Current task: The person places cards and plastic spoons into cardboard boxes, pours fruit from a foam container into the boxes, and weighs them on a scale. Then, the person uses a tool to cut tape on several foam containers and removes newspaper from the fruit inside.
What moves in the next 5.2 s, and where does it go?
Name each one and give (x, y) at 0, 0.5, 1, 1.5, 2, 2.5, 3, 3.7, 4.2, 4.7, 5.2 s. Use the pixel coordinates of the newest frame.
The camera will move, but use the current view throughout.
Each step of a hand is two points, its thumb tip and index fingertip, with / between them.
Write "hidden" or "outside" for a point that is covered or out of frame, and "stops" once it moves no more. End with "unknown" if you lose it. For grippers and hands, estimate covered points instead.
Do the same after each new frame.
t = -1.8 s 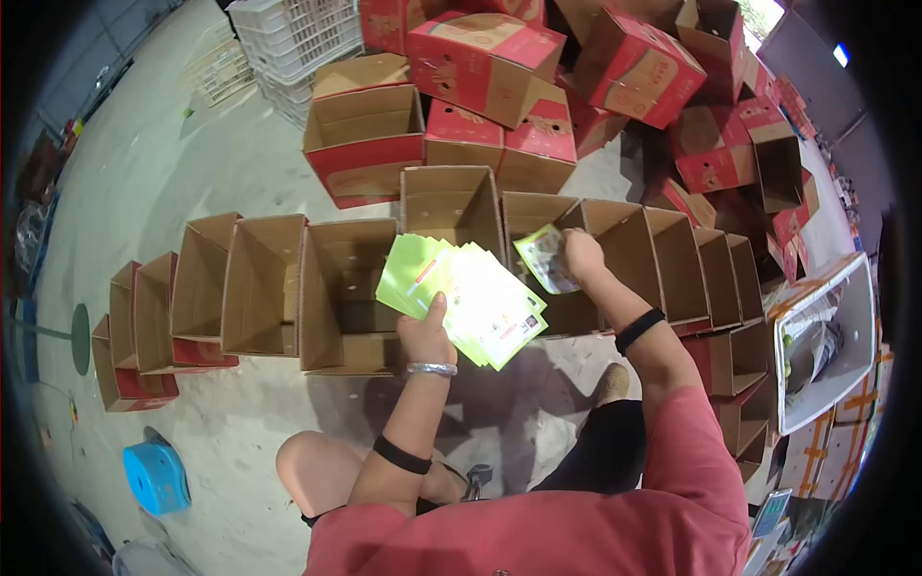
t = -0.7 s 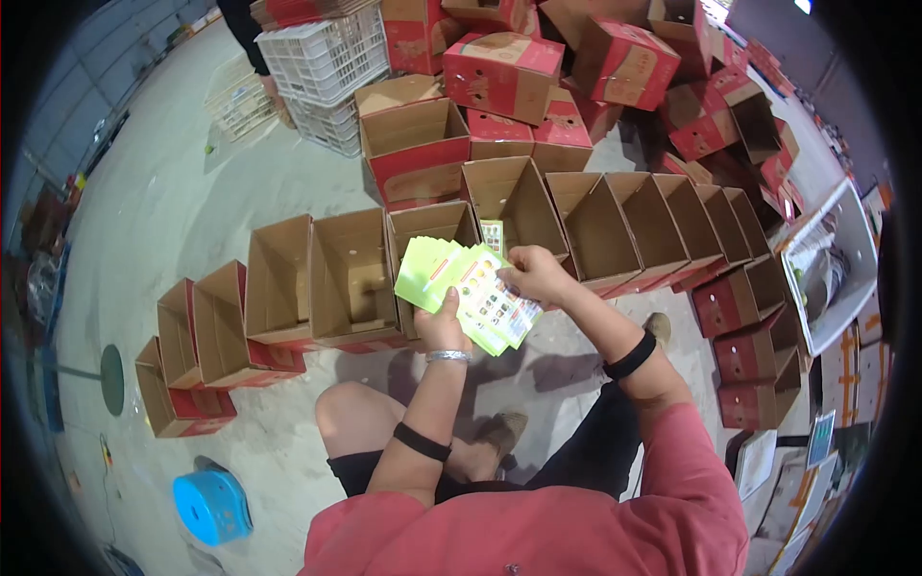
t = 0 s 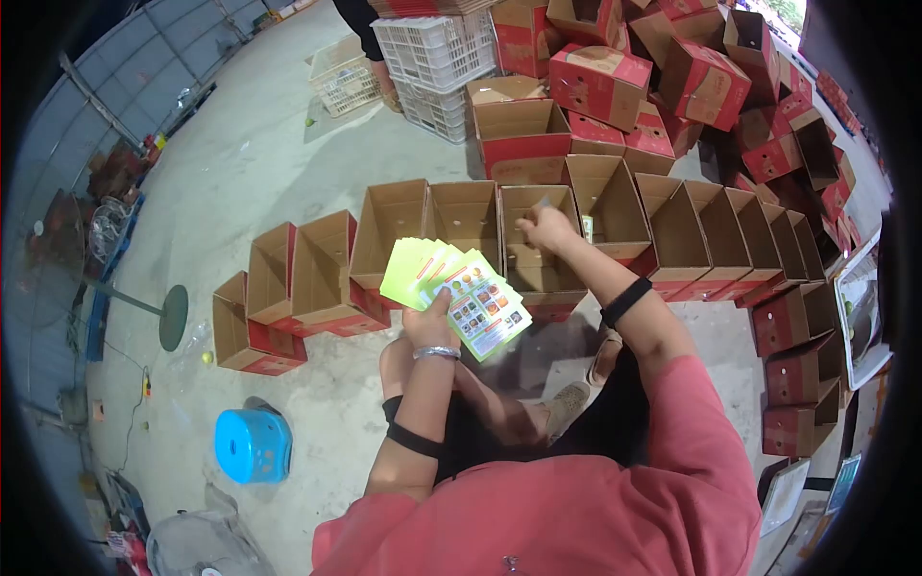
stack of green cards: (455, 295) (362, 274) (366, 270) (349, 266) (322, 263) (292, 280) (273, 300) (239, 341) (233, 364) (240, 350) (476, 458)
green printed card: hidden (412, 290) (452, 244) (441, 252) hidden hidden hidden hidden hidden hidden hidden
green printed card: hidden hidden hidden (472, 249) (365, 245) (331, 258) hidden hidden hidden hidden hidden
green printed card: hidden hidden hidden hidden hidden (281, 253) (266, 266) (248, 284) (248, 284) (248, 284) hidden
left hand: (449, 290)/(429, 276) (357, 278)/(342, 256) (353, 269)/(344, 260) (333, 258)/(327, 252) (306, 256)/(299, 249) (282, 276)/(275, 273) (259, 294)/(251, 292) (223, 339)/(214, 338) (218, 361)/(213, 361) (218, 353)/(212, 348) (353, 412)/(383, 377)
right hand: (519, 227)/(531, 227) (406, 246)/(407, 252) (454, 228)/(452, 219) (475, 236)/(463, 197) (374, 220)/(370, 207) (310, 238)/(317, 240) (271, 275)/(279, 272) (235, 292)/(239, 284) (230, 315)/(234, 312) (222, 312)/(238, 298) (466, 527)/(485, 512)

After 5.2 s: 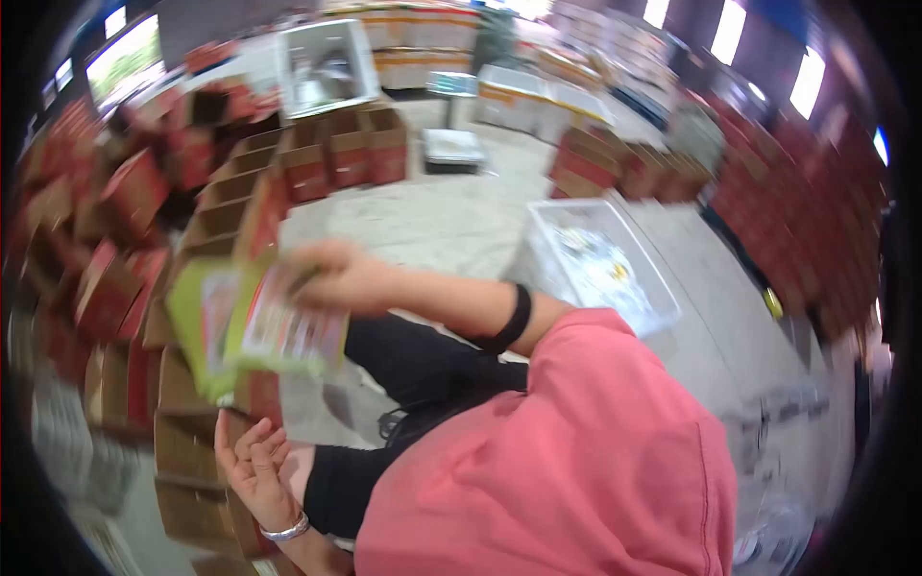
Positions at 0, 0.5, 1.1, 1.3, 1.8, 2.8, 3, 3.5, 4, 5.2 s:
stack of green cards: (262, 317) (636, 276) (634, 282) (634, 282) (634, 282) hidden hidden hidden hidden hidden
bundle of wrapped plastic spoons: hidden (581, 284) (581, 284) (579, 281) (588, 271) (303, 168) (197, 317) outside outside outside
left hand: (254, 442)/(223, 414) (295, 372)/(279, 355) (339, 298)/(327, 294) (345, 288)/(335, 283) (315, 285)/(307, 281) (370, 310)/(323, 298) (228, 426)/(177, 382) outside outside unknown
right hand: (306, 300)/(281, 283) (629, 274)/(637, 262) (559, 284)/(568, 264) (559, 284)/(565, 268) (605, 250)/(603, 239) (360, 130)/(332, 117) (220, 268)/(183, 263) outside unknown

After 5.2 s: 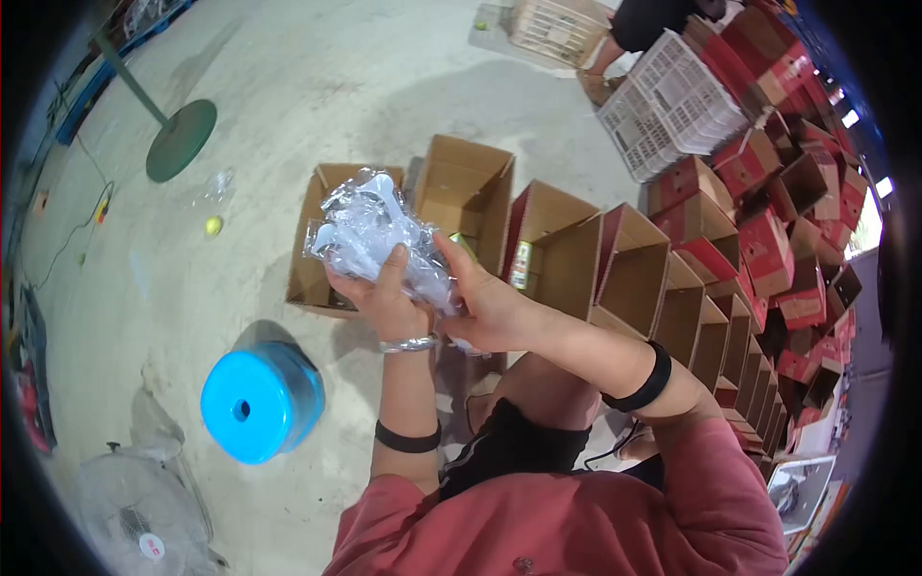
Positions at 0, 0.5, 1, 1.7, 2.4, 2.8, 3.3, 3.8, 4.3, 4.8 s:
bundle of wrapped plastic spoons: (377, 242) (569, 249) (656, 272) (726, 347) (722, 421) (736, 430) (757, 411) (767, 416) (776, 423) (789, 425)
wrapped plastic spoon: hidden hidden hidden (706, 339) (732, 379) hidden hidden hidden hidden hidden
left hand: (404, 252)/(337, 239) (581, 274)/(541, 207) (673, 295)/(661, 235) (723, 375)/(724, 317) (723, 438)/(716, 397) (735, 450)/(735, 414) (758, 424)/(756, 393) (769, 423)/(769, 394) (781, 431)/(783, 407) (789, 431)/(791, 413)
right hand: (438, 321)/(437, 242) (605, 237)/(593, 221) (678, 257)/(675, 250) (722, 304)/(727, 292) (732, 371)/(725, 360) (745, 415)/(746, 420) (766, 360)/(764, 358) (779, 389)/(776, 388) (774, 423)/(774, 414) (786, 425)/(788, 423)

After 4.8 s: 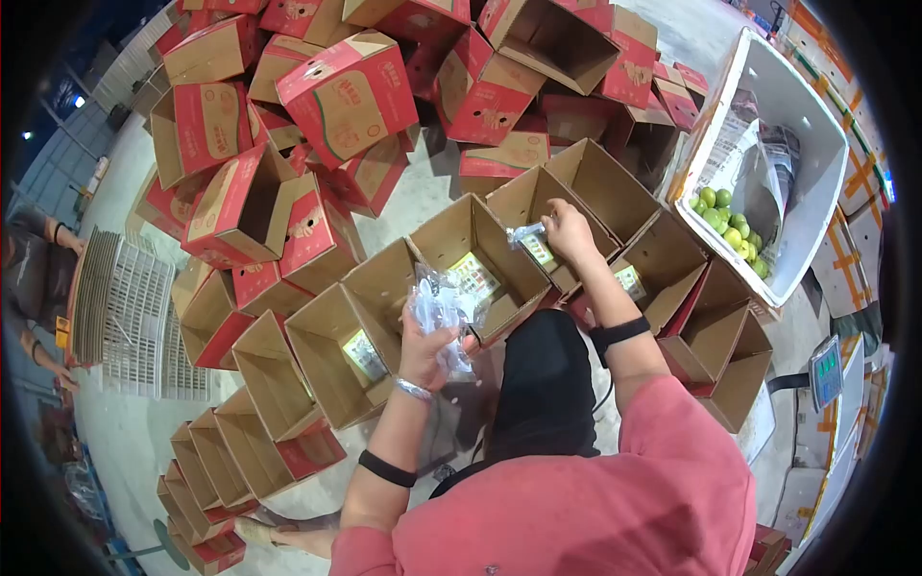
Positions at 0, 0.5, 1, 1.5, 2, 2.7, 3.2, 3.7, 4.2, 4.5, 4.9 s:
bundle of wrapped plastic spoons: (442, 317) (439, 313) (481, 301) (495, 306) (542, 352) (541, 438) hidden hidden hidden hidden hidden
left hand: (454, 328)/(429, 288) (453, 326)/(429, 284) (494, 311)/(475, 279) (507, 311)/(491, 276) (566, 387)/(548, 336) (543, 411)/(540, 384) (228, 518)/(209, 476) (231, 388)/(235, 359) (326, 435)/(327, 416) (463, 479)/(463, 469) (571, 381)/(568, 373)
right hand: (544, 219)/(552, 202) (462, 298)/(457, 295) (500, 262)/(507, 266) (526, 318)/(530, 284) (621, 320)/(633, 291) (616, 436)/(613, 399) (781, 358)/(796, 347) (790, 484)/(794, 480) (865, 401)/(861, 402) (822, 378)/(817, 378) (798, 342)/(795, 342)

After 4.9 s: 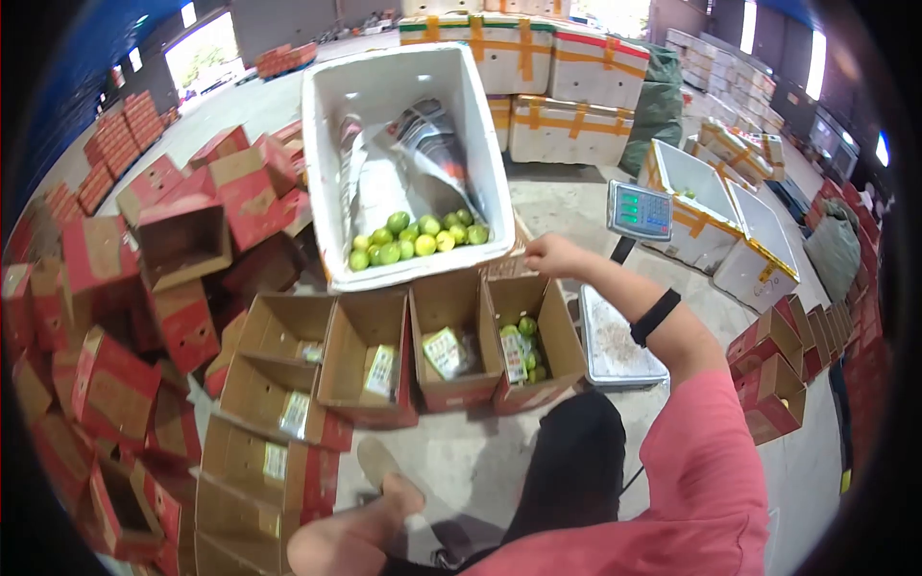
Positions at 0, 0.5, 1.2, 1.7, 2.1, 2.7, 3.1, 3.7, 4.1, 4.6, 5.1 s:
white foam container lined with newspaper: (406, 161) (402, 172) (402, 178) (460, 142) (482, 130) (519, 121) (483, 130) (496, 117) (440, 125) (372, 76) (430, 119)
batch of green and yellow fruit: (418, 239) (414, 241) (418, 246) (437, 184) (487, 233) (503, 256) (499, 257) (519, 334) (523, 347) stops
left hand: (364, 493)/(363, 487) (346, 383)/(344, 383) (332, 187)/(320, 179) (363, 102)/(354, 80) (401, 138)/(391, 119) (432, 169)/(418, 148) (389, 181)/(366, 154) (384, 172)/(354, 143) (328, 183)/(294, 161) (253, 195)/(231, 189) (294, 186)/(285, 169)
right hand: (526, 263)/(528, 264) (480, 164)/(503, 154) (485, 151)/(490, 142) (581, 159)/(597, 147) (606, 192)/(621, 177) (628, 241)/(638, 227) (608, 233)/(618, 215) (616, 225)/(629, 209) (589, 210)/(600, 192) (542, 169)/(554, 146) (564, 326)/(560, 288)

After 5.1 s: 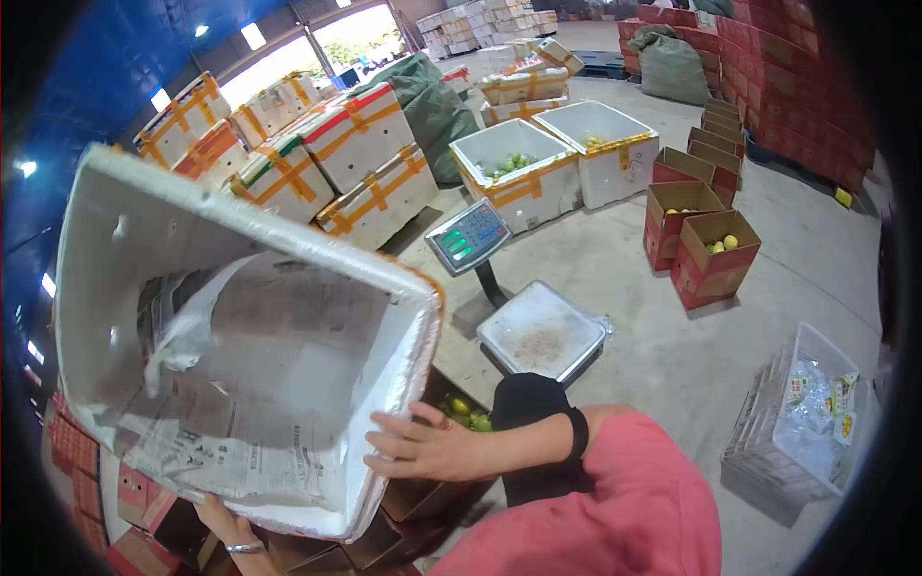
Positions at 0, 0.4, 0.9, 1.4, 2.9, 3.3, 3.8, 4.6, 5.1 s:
white foam container lined with newspaper: (245, 346) (398, 249) hidden hidden hidden hidden hidden hidden hidden
batch of green and yellow fruit: (468, 415) (468, 415) (468, 415) (453, 429) (460, 406) (521, 314) (535, 299) (527, 312) (525, 304)
open red cardboard box: (461, 410) (461, 410) (461, 410) (450, 419) (464, 397) (523, 313) (532, 305) stops
left hand: (208, 480)/(195, 468) (237, 354)/(210, 320) (379, 515)/(390, 501) (393, 516)/(391, 506) (466, 456)/(479, 453) (471, 358)/(477, 358) (543, 316)/(526, 306) (540, 310)/(502, 312) (542, 299)/(506, 306)
right hand: (409, 469)/(374, 462) (499, 272)/(478, 255) (434, 377)/(430, 359) (476, 457)/(467, 443) (506, 377)/(506, 380) (554, 314)/(552, 314) (527, 280)/(524, 264) (517, 294)/(527, 285) (523, 291)/(529, 291)

